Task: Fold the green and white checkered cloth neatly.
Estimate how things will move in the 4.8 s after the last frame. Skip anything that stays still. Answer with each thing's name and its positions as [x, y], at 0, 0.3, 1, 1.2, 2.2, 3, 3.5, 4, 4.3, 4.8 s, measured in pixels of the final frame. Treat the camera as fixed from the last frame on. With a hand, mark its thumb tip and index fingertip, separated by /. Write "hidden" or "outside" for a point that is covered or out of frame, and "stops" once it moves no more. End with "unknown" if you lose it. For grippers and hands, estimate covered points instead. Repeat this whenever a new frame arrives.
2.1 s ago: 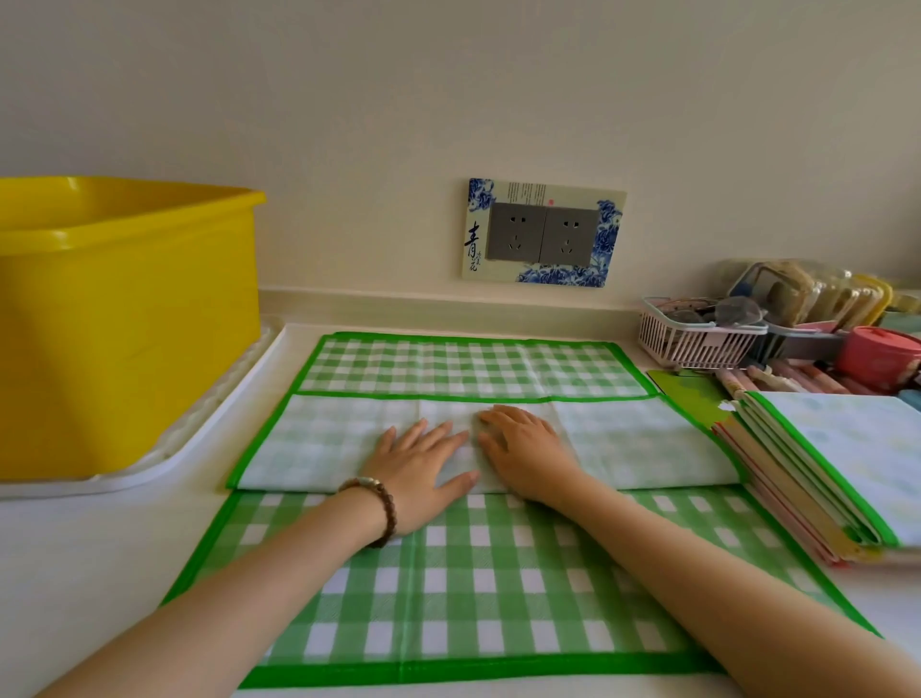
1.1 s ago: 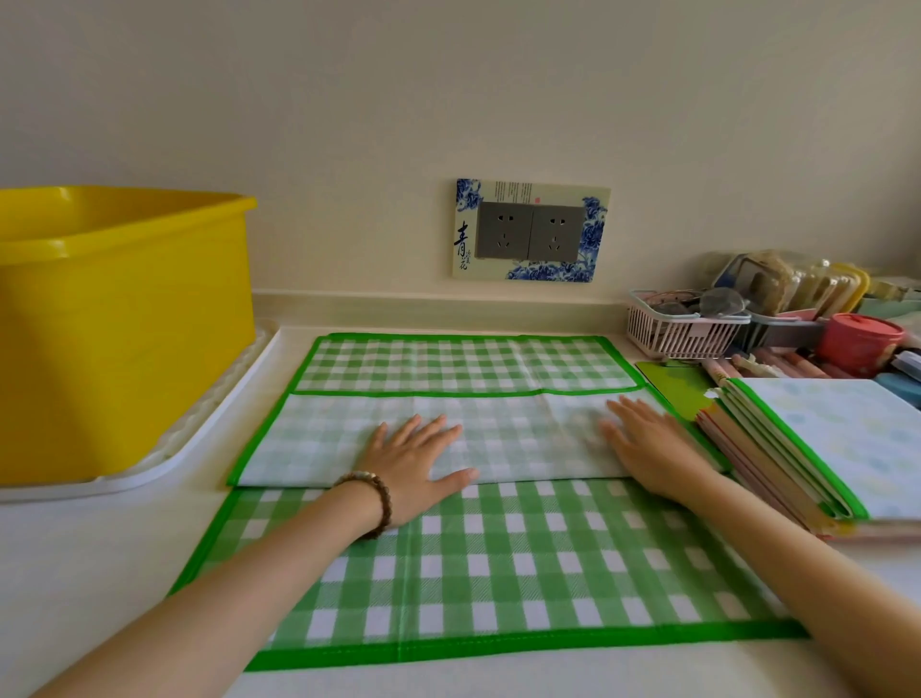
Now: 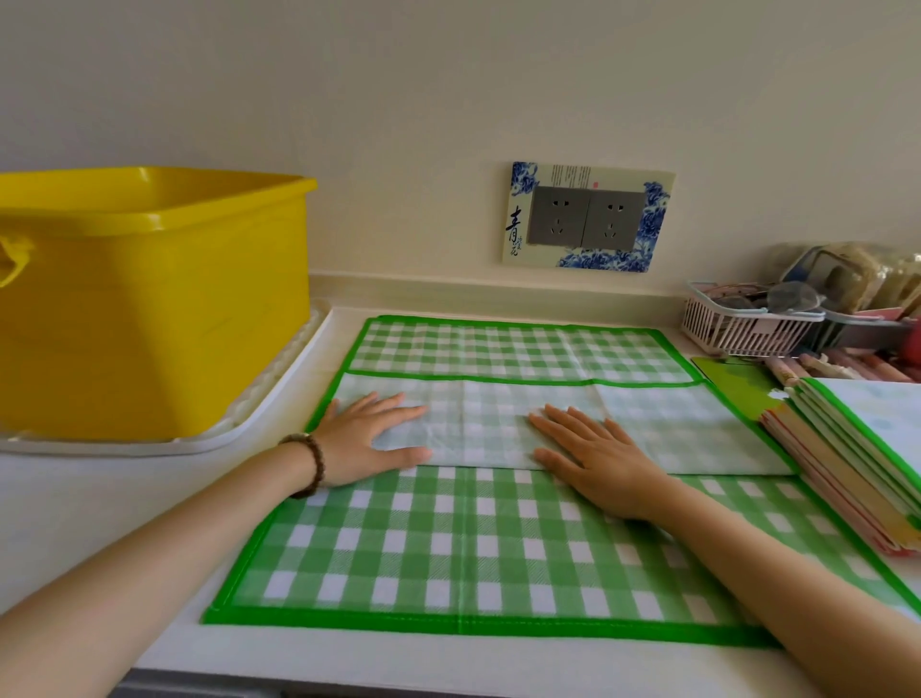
green and white checkered cloth: [524, 397] [522, 398] [522, 399] [525, 399] [533, 432] stops
left hand: [433, 452]/[435, 404] [485, 464]/[500, 446] [480, 428]/[485, 427] [479, 418]/[483, 421] [545, 468]/[540, 436] [520, 428]/[517, 399] [530, 431]/[531, 405] [538, 447]/[527, 406] [544, 456]/[525, 407] [548, 456]/[527, 406]
right hand: [535, 451]/[527, 410] [534, 451]/[527, 411] [563, 457]/[542, 425] [606, 460]/[580, 437] [601, 430]/[598, 429] [584, 388]/[587, 387] [552, 404]/[545, 386] [628, 423]/[631, 397] [678, 428]/[684, 407] [539, 423]/[541, 396]

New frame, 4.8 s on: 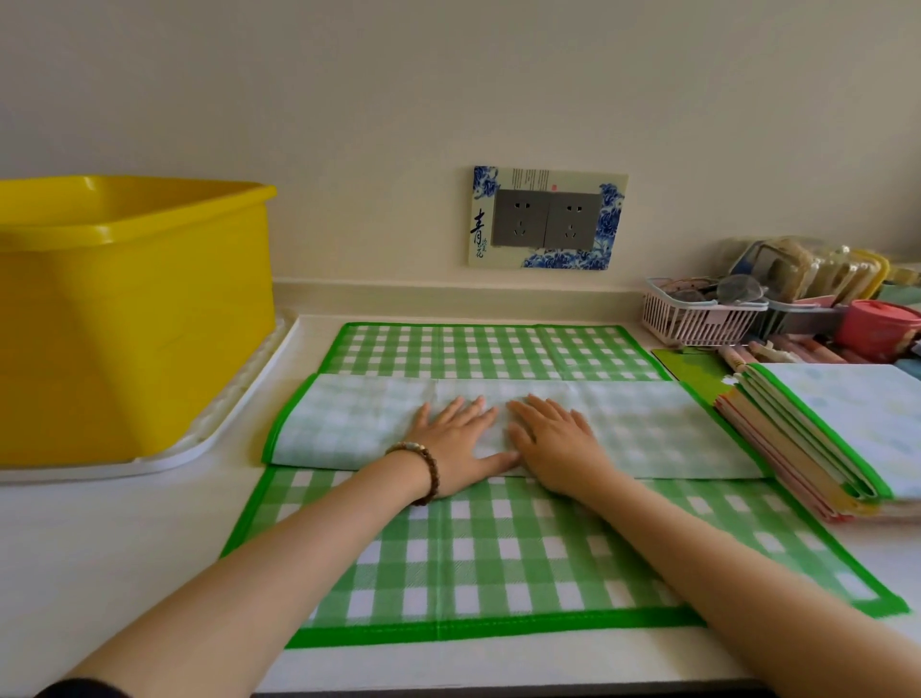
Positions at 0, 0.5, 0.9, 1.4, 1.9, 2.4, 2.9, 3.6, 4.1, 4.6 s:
green and white checkered cloth: [504, 423] [501, 428] [501, 424] [499, 424] [478, 452] [466, 476] [514, 455] [521, 460] [519, 462] [513, 454]
left hand: [520, 452]/[498, 405] [413, 455]/[419, 411] [407, 440]/[397, 411] [505, 407]/[483, 374] [472, 396]/[453, 396] [469, 409]/[444, 424] [463, 397]/[446, 416] [487, 587]/[504, 477] [478, 607]/[500, 476] [444, 517]/[470, 473]
right hand: [510, 420]/[511, 394] [515, 421]/[509, 394] [521, 415]/[515, 397] [648, 467]/[609, 479] [625, 433]/[596, 420] [592, 419]/[580, 406] [567, 434]/[553, 414] [639, 519]/[585, 493] [618, 518]/[566, 493] [607, 497]/[569, 484]

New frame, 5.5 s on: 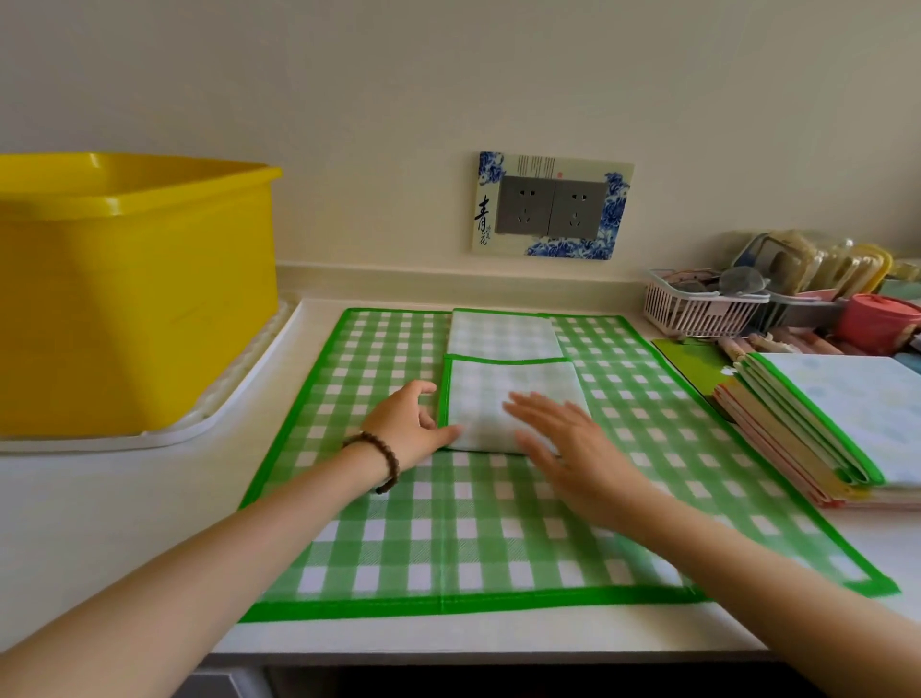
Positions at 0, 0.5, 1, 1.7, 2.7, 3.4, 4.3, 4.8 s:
green and white checkered cloth: [507, 384] [513, 383] [513, 383] [512, 381] [528, 465] [541, 390] [516, 394] [513, 394]
left hand: [465, 424]/[437, 378] [476, 450]/[489, 425] [477, 473]/[485, 434] [478, 455]/[479, 415] [433, 507]/[488, 491] [462, 430]/[460, 446] [487, 375]/[481, 355] [480, 385]/[477, 362]
right hand: [514, 431]/[499, 395] [495, 468]/[472, 432] [596, 483]/[556, 443] [574, 441]/[547, 408] [622, 485]/[557, 470] [584, 428]/[591, 446] [564, 411]/[578, 404] [494, 384]/[486, 353]

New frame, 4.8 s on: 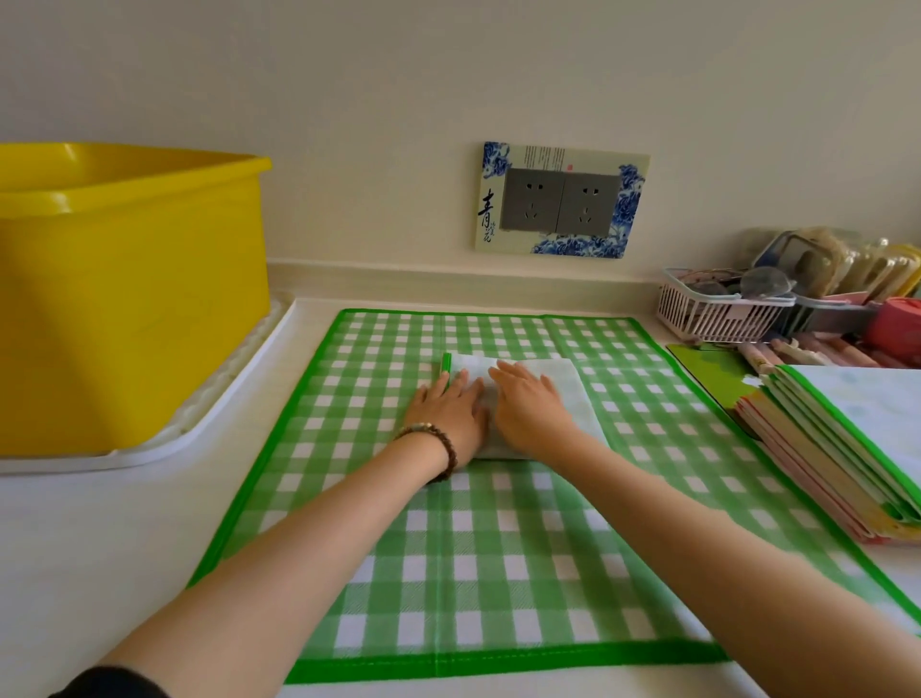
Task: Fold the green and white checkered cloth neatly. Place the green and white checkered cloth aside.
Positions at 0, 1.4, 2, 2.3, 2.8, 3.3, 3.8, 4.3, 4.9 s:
green and white checkered cloth: [518, 406] [515, 413] [518, 407] [521, 407] [545, 408] [813, 361] outside outside outside
left hand: [483, 397]/[479, 371] [478, 376]/[473, 350] [457, 366]/[428, 346] [451, 392]/[445, 387] [477, 384]/[469, 375] [706, 333]/[704, 332] [866, 394]/[832, 391] [849, 405]/[807, 403] [785, 380]/[747, 389]
right hand: [498, 395]/[490, 361] [524, 380]/[542, 355] [572, 390]/[584, 370] [582, 396]/[585, 400] [597, 398]/[595, 396] [890, 323]/[855, 321] outside outside outside

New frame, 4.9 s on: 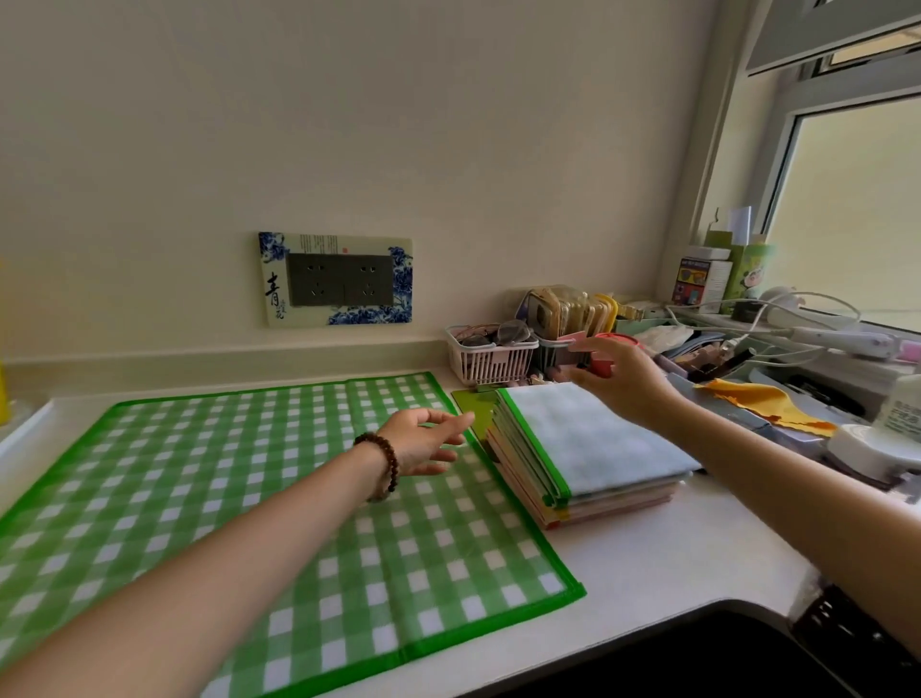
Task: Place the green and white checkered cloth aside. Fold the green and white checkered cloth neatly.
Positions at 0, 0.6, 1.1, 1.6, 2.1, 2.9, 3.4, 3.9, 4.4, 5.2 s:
green and white checkered cloth: [288, 482] [288, 482] [279, 510] [288, 512] [288, 485] [305, 489] [301, 488] [310, 479] stops
left hand: [473, 412]/[462, 423] [234, 619]/[253, 542] outside/[196, 629] outside/[150, 686] [101, 531]/[101, 546] [201, 484]/[221, 440] [229, 541]/[230, 492] [218, 536]/[224, 488] stops
right hand: [562, 374]/[566, 345] [284, 563]/[289, 507] outside/[176, 639] outside/[183, 670] [288, 500]/[277, 501] [309, 465]/[317, 450] [275, 465]/[281, 438] [237, 507]/[249, 471] [391, 463]/[395, 446] [386, 451]/[394, 446]

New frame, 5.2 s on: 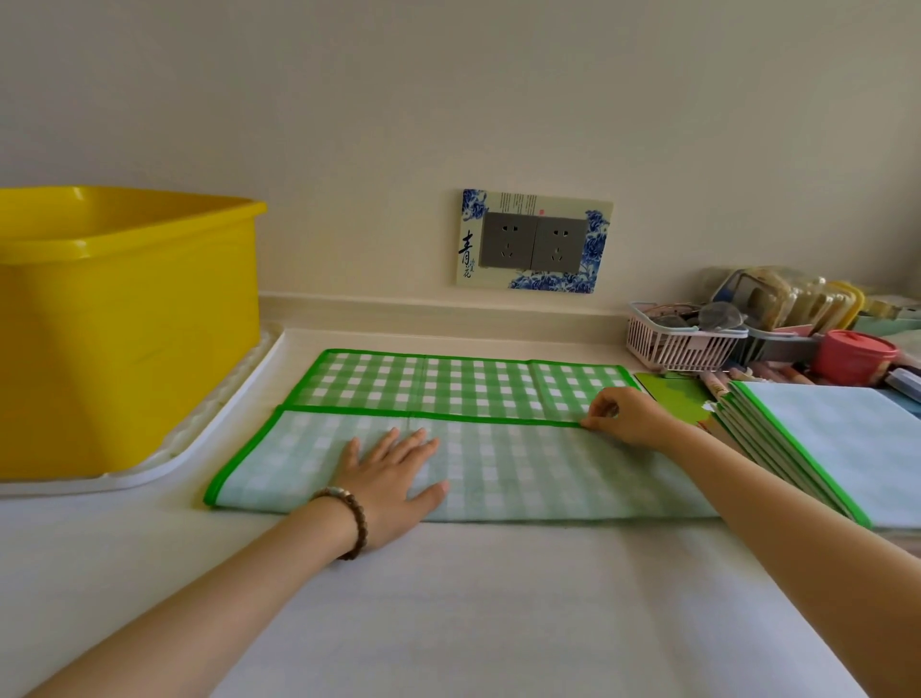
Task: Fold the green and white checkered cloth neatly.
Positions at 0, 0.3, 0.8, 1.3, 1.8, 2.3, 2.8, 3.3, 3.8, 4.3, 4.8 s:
green and white checkered cloth: [475, 436] [475, 438] [475, 438] [476, 440] [479, 439] [474, 441] [479, 440] [479, 443] [487, 466] [483, 464] [484, 446]
left hand: [444, 479]/[439, 432] [446, 480]/[439, 435] [464, 499]/[437, 435] [465, 505]/[438, 438] [436, 506]/[420, 439] [350, 493]/[344, 434] [412, 506]/[429, 475] [403, 485]/[412, 478] [397, 454]/[355, 468] [454, 439]/[460, 402] [446, 441]/[453, 406]
right hand: [580, 425]/[587, 421] [462, 453]/[461, 429] [627, 459]/[627, 433] [487, 433]/[487, 406] [467, 453]/[468, 421] [466, 456]/[467, 423] [469, 453]/[466, 428] [513, 522]/[482, 487] [584, 491]/[624, 507] [554, 432]/[558, 437] [534, 418]/[536, 421]

